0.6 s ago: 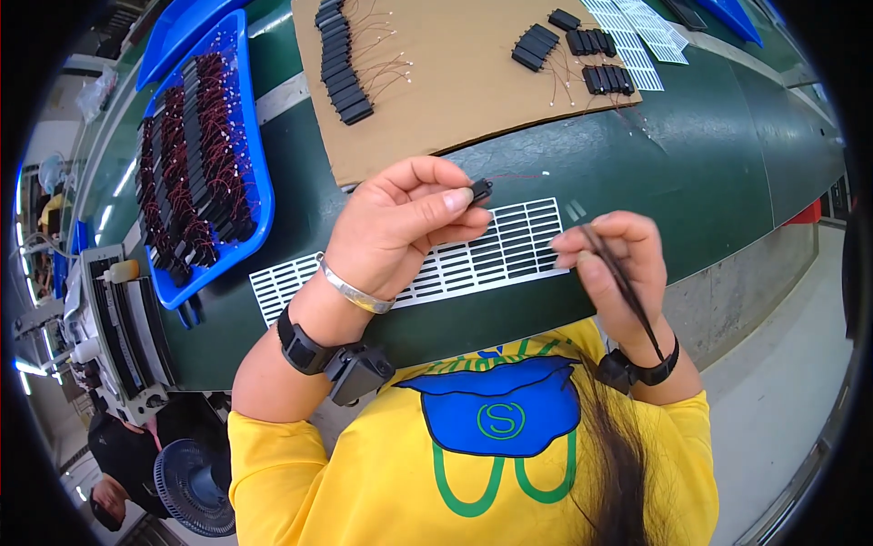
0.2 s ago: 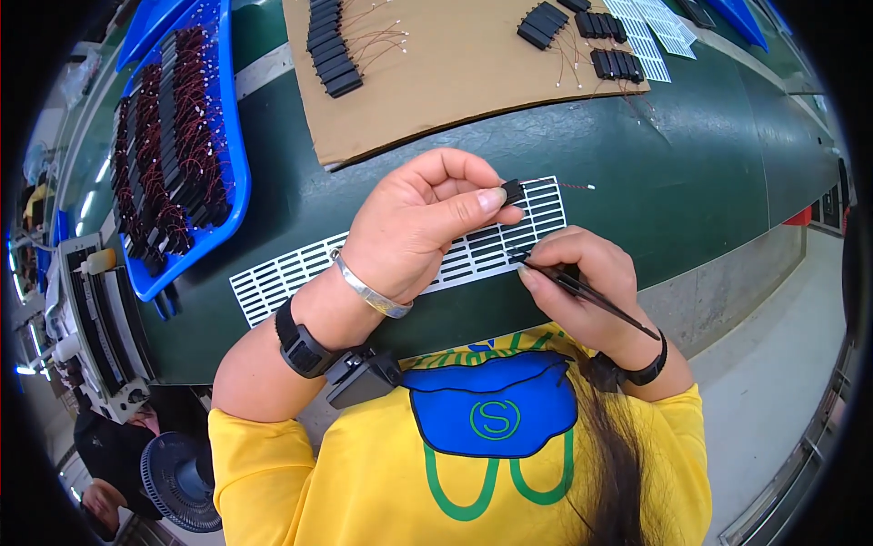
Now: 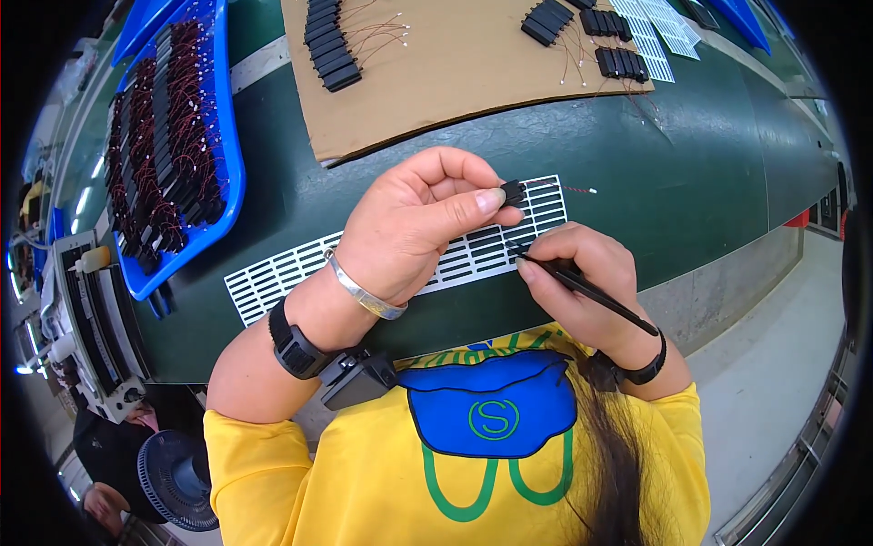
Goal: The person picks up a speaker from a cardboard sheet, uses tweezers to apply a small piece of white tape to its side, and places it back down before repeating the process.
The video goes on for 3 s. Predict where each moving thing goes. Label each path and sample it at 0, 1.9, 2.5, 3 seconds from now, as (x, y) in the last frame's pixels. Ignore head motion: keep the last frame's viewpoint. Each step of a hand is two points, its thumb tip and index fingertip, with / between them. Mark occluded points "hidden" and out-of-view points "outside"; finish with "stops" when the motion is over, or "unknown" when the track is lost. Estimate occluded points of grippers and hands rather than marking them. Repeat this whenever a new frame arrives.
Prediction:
small black speaker with red wire: (511, 192) hidden (516, 207) (508, 211)
black tweezers: (587, 289) (596, 280) (626, 279) (630, 250)
right hand: (527, 266)/(546, 261) (531, 261)/(545, 258) (583, 277)/(596, 265) (578, 234)/(590, 228)

